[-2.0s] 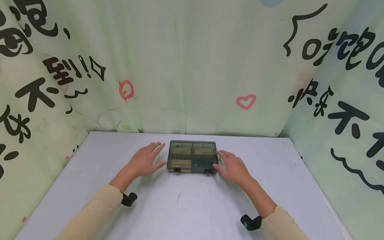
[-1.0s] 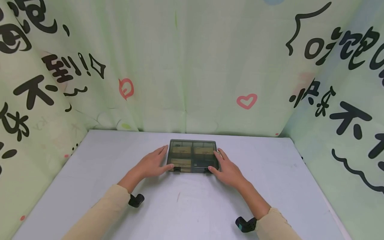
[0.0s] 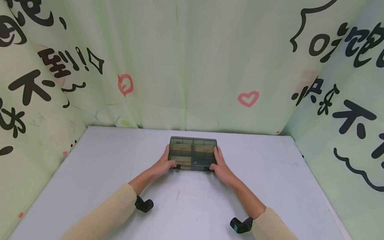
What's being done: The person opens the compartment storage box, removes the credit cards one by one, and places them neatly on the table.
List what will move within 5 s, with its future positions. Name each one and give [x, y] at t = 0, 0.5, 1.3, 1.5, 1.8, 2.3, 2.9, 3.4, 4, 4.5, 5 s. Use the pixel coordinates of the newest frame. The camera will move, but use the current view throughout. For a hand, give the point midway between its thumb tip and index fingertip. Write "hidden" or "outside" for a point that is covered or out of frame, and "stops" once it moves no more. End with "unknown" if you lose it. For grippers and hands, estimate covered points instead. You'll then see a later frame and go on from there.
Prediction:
right hand: [218, 155] [219, 155] [219, 157] [218, 156] [218, 156] [217, 157] [219, 156] [222, 154] [225, 142] [225, 135] [224, 134]

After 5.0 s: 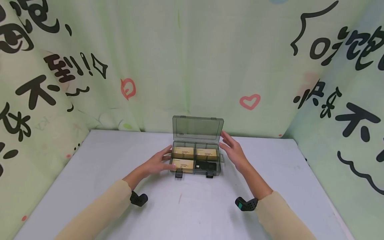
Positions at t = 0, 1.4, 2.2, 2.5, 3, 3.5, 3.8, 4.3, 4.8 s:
gold credit card: [207, 153] [207, 153] [207, 153] [206, 153] [206, 152] [206, 152] [206, 150] [210, 146] [218, 145]
right hand: [226, 137] [218, 147] [216, 150] [216, 149] [218, 148] [218, 150] [219, 150] [222, 147] [229, 145]

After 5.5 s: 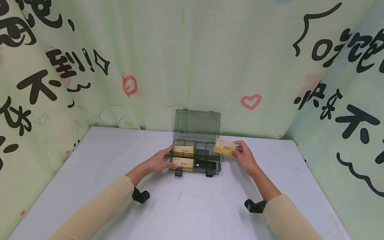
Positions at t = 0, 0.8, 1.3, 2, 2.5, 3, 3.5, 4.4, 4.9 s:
gold credit card: [226, 148] [234, 150] [234, 155] stops
right hand: [237, 146] [246, 147] [245, 150] [240, 153] [239, 154] [238, 154] [237, 151] [220, 147] [215, 150]

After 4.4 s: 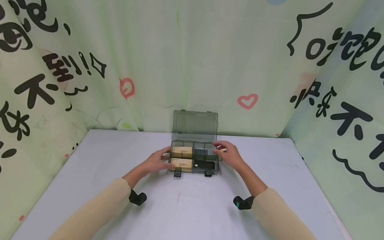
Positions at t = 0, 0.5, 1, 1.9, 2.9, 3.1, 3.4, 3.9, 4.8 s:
black credit card: [205, 165] [205, 165] [205, 165] [205, 165] [204, 164] [204, 163] [205, 163] [207, 162] [217, 154]
right hand: [218, 146] [213, 150] [216, 156] [216, 161] [215, 160] [217, 161] [219, 163] [221, 159] [230, 152]

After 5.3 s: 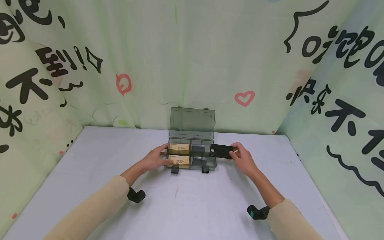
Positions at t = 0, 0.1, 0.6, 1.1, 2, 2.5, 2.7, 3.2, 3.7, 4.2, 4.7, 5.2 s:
black credit card: [221, 151] [223, 151] [230, 154] [234, 157] [228, 163] stops
right hand: [234, 150] [236, 149] [242, 150] [246, 154] [239, 160] [237, 161] [237, 162] [236, 159] [229, 155] [219, 154] [211, 154] [204, 154]

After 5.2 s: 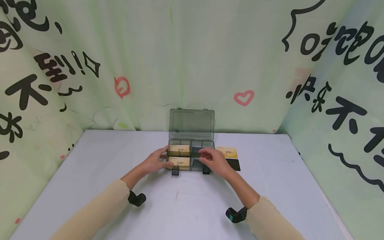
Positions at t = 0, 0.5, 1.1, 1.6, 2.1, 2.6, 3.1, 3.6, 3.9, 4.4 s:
gold credit card: [179, 161] [179, 161] [179, 161] [179, 161] [179, 162] [180, 160] [181, 161] [185, 153] [195, 150] [200, 148]
right hand: [204, 155] [197, 156] [192, 158] [192, 159] [192, 159] [194, 159] [195, 158] [200, 154] [209, 150] [215, 149]

